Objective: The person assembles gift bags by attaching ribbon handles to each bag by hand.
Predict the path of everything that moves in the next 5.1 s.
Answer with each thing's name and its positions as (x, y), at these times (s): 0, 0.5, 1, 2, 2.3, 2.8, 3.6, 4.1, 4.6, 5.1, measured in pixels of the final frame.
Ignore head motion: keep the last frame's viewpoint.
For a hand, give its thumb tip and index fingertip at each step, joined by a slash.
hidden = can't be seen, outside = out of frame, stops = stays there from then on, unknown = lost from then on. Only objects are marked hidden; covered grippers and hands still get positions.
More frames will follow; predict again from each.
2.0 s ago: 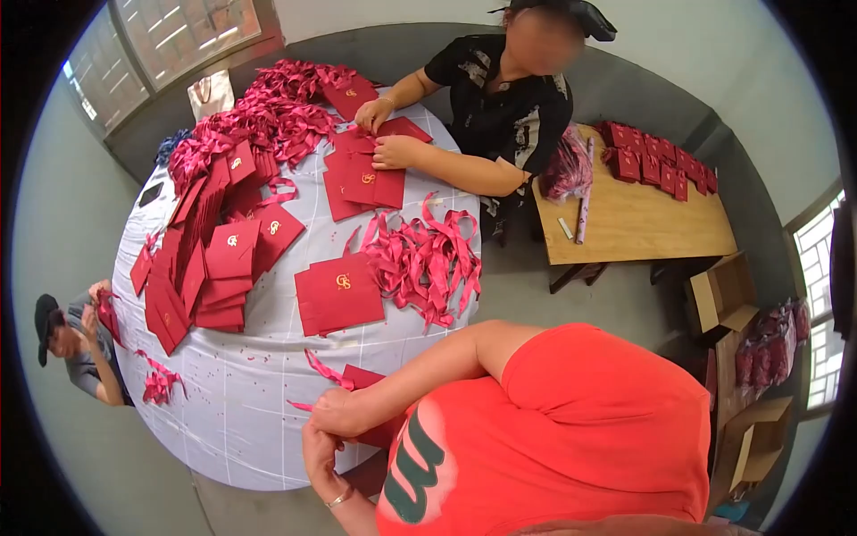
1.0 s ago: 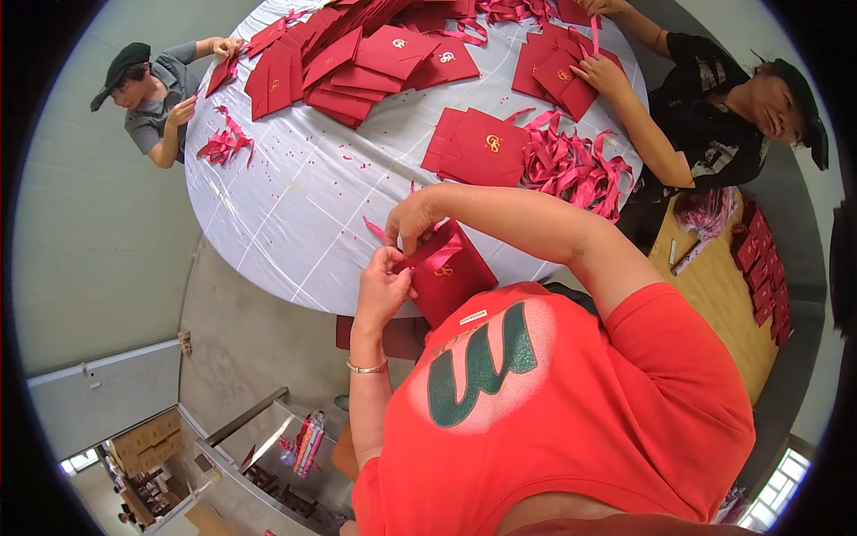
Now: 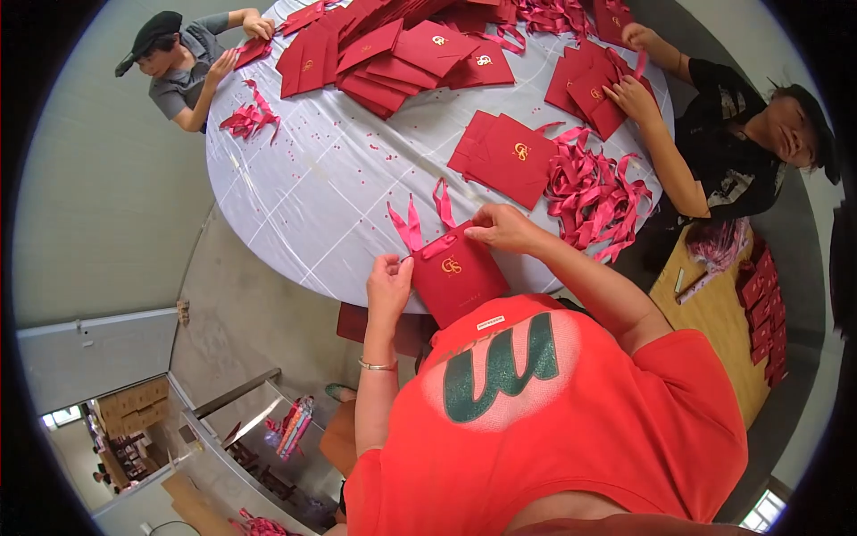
red paper gift bag: (455, 275) (451, 280) (438, 274) (329, 142) stops
red paper gift bag: (516, 158) (516, 158) (516, 158) (516, 158) (491, 150) (490, 143) (444, 226) (443, 233) (437, 229) (407, 258)
left hand: (406, 260)/(395, 258) (410, 245)/(414, 245) (371, 228)/(376, 228) (366, 244)/(358, 238) (362, 247)/(354, 239) (379, 235)/(371, 223) (483, 271)/(426, 232) (471, 272)/(427, 241) (456, 267)/(400, 247) (391, 283)/(377, 269)
right hand: (468, 229)/(476, 228) (458, 238)/(462, 241) (452, 238)/(462, 242) (407, 179)/(408, 157) (470, 178)/(475, 124) (498, 175)/(498, 130) (435, 188)/(420, 206) (437, 200)/(426, 217) (443, 206)/(439, 206) (441, 208)/(438, 194)

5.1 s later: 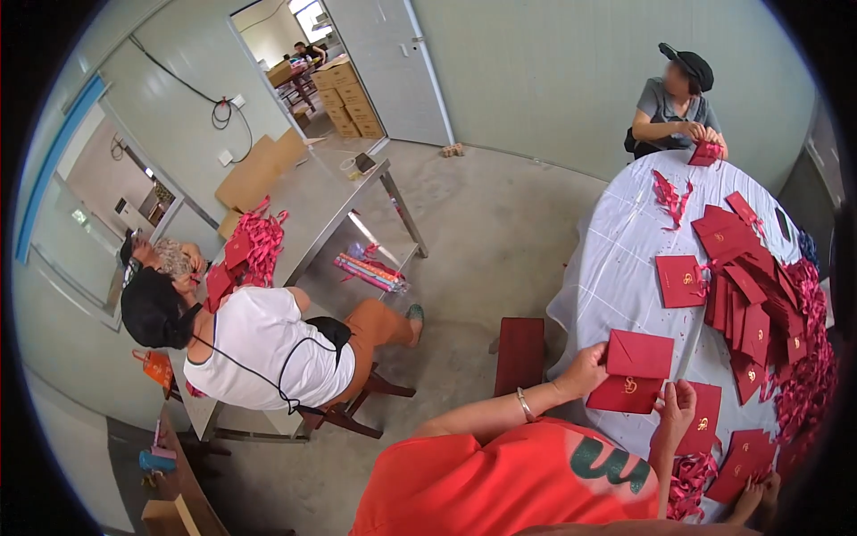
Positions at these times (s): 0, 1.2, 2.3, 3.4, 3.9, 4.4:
red paper gift bag: (632, 373) (611, 386) (621, 364) (616, 414) (608, 409) (600, 403)
pink satin ribbon: hidden hidden hidden hidden (710, 466) (673, 408)
left hand: (618, 366)/(625, 352) (599, 384)/(602, 346) (604, 382)/(604, 370) (632, 397)/(632, 391) (630, 385)/(625, 381) (623, 378)/(618, 376)
right hand: (672, 386)/(678, 380) (639, 390)/(651, 363) (630, 386)/(634, 385) (646, 422)/(659, 413) (693, 444)/(692, 455) (690, 419)/(692, 420)

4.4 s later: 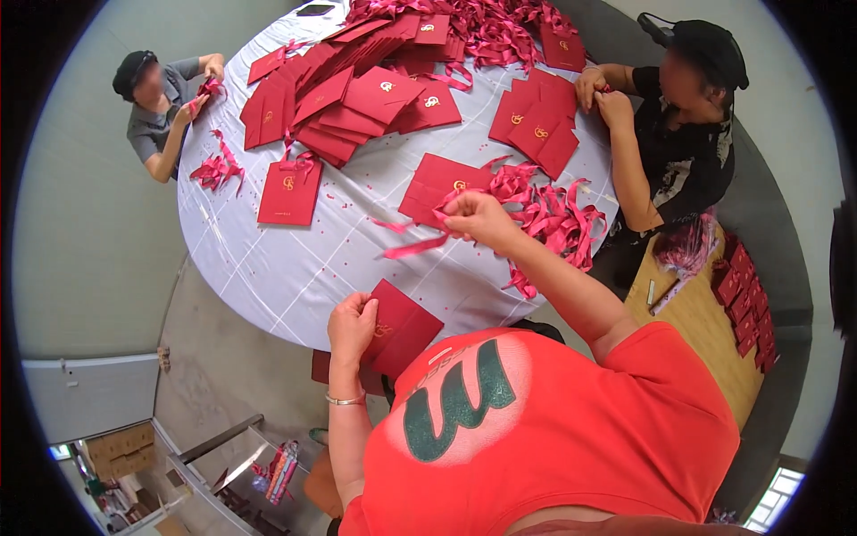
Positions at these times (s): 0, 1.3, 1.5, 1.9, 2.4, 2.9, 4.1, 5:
red paper gift bag: (398, 330) (394, 344) (393, 345) (396, 348) (397, 347) (392, 344) (403, 342) (403, 341)
pink satin ribbon: (423, 241) (408, 251) (409, 250) (410, 252) (410, 251) (410, 261) hidden (404, 280)
right hand: (445, 219)/(448, 213) (384, 295)/(381, 291) (383, 299)/(380, 293) (385, 301)/(380, 296) (385, 299)/(380, 294) (393, 306)/(390, 298) (385, 302)/(390, 291) (375, 283)/(367, 280)

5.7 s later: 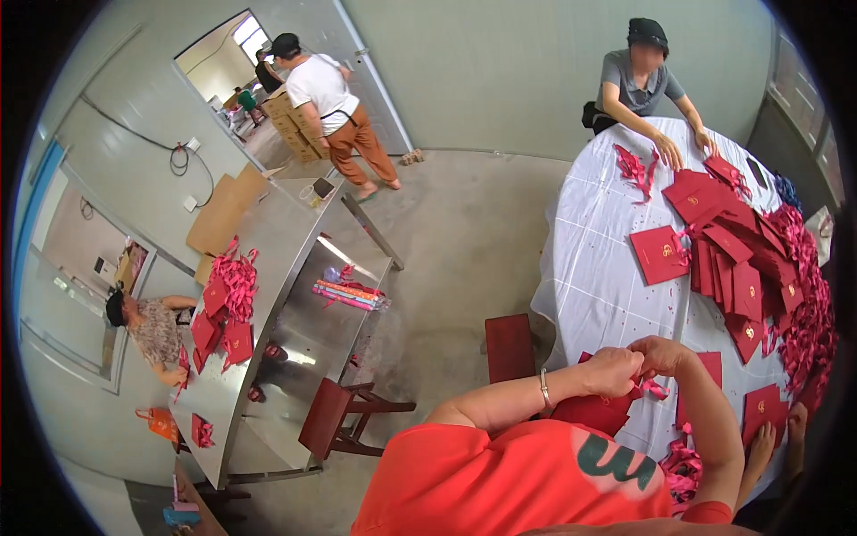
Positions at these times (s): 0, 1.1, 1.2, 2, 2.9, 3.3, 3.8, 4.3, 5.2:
red paper gift bag: (592, 409) (597, 392) (601, 392) (608, 396) (608, 392) (606, 393) (618, 389) (611, 398) (612, 398)
pink satin ribbon: (651, 387) (634, 371) (637, 371) (647, 374) (642, 366) (640, 354) (647, 342) (638, 358) (636, 359)
left hand: (628, 381)/(629, 374) (621, 367)/(621, 363) (625, 366)/(626, 361) (623, 361)/(629, 355) (619, 358)/(622, 354) (618, 361)/(623, 360) (632, 350)/(639, 351) (624, 364)/(626, 361) (619, 361)/(626, 361)
right hand: (635, 375)/(626, 366) (629, 386)/(640, 371) (640, 391)/(648, 376) (665, 414)/(671, 388) (661, 372)/(659, 372) (642, 361)/(641, 355) (654, 348)/(653, 338) (638, 368)/(639, 360) (635, 369)/(635, 366)

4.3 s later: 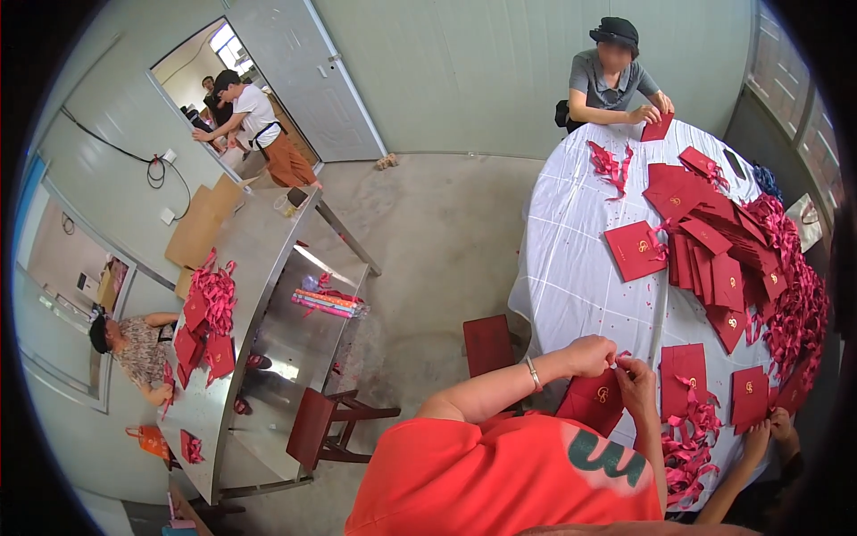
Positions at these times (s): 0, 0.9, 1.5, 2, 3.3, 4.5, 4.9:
left hand: (605, 366)/(607, 363) (600, 364)/(606, 363) (596, 366)/(601, 364) (594, 370)/(590, 370) stops
right hand: (619, 370)/(620, 361) (616, 370)/(616, 367) (616, 371)/(616, 367) (612, 372)/(613, 368) (611, 368)/(610, 363) (607, 386)/(608, 381) (604, 386)/(608, 381)

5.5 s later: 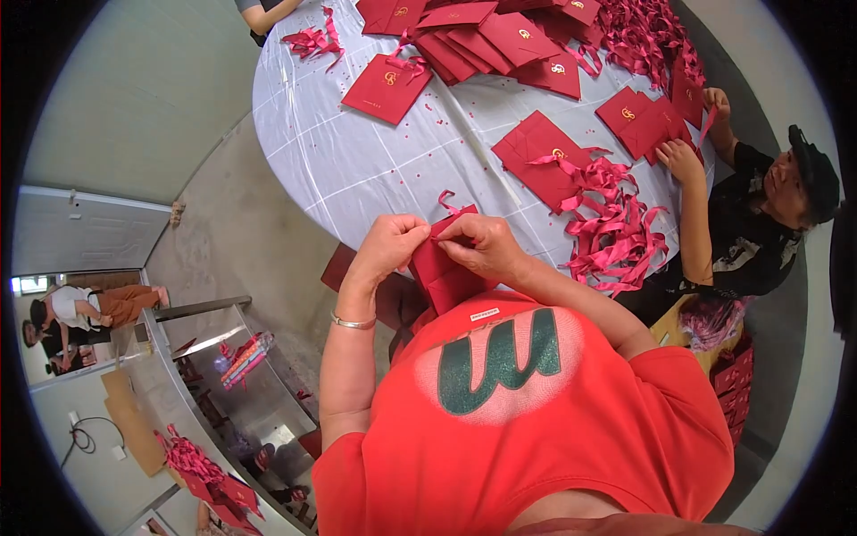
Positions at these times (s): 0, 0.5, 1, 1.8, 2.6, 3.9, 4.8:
red paper gift bag: (450, 267) (449, 271) (458, 269) (468, 264) (458, 265) (465, 266) (458, 260)
pink satin ribbon: (449, 204) (450, 206) (444, 206) (461, 210) (466, 251) (474, 253) (452, 231)
left hand: (428, 227)/(431, 240) (433, 229)/(438, 242) (437, 225)/(439, 231) (449, 231)/(451, 229) (423, 243)/(429, 240) (434, 244)/(433, 235) (426, 241)/(434, 228)
right hand: (445, 244)/(444, 237) (448, 244)/(451, 239) (444, 231)/(449, 226) (468, 213)/(466, 204) (478, 198)/(473, 197) (437, 234)/(426, 226) (476, 196)/(482, 198)

